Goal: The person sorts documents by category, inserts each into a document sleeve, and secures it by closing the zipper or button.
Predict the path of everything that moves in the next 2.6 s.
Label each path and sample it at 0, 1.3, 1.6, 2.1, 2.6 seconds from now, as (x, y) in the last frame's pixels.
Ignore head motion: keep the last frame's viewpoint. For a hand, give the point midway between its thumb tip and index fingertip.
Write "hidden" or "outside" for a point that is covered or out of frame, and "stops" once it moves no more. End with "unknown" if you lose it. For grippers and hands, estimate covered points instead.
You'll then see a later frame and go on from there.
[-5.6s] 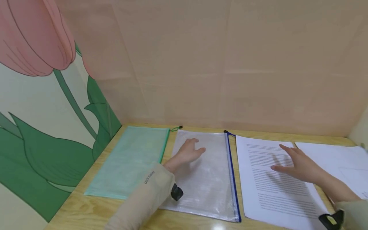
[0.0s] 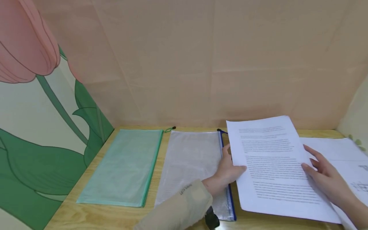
left hand: (244, 155) (231, 163) (235, 165) unknown
right hand: (308, 154) (316, 153) stops

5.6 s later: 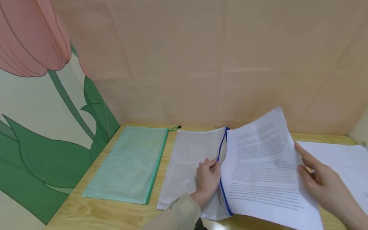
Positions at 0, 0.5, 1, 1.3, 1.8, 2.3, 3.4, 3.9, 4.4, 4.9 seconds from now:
printed text document: (266, 169) (263, 166) (252, 167) (245, 167) (236, 168) (222, 168) (206, 170) (203, 170) stops
right hand: (304, 153) (298, 144) (286, 149) (278, 151) (265, 152) (251, 152) (236, 157) (233, 157) (238, 159) (239, 163)

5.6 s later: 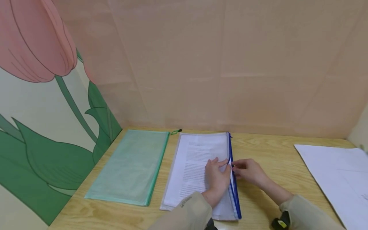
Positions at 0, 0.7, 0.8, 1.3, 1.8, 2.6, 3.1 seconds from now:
left hand: (236, 162) (237, 164) (235, 163) (230, 153) (232, 149) (234, 142) unknown
right hand: (240, 168) (245, 168) (245, 167) (243, 159) (244, 151) (240, 139) unknown

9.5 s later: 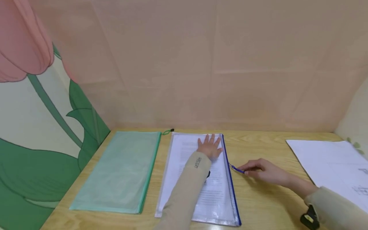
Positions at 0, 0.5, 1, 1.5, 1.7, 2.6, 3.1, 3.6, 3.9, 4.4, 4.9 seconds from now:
right hand: (249, 172) (251, 179) (251, 189) (257, 206) (260, 210) outside (272, 229) (272, 217) (275, 214) (290, 203) (309, 192)

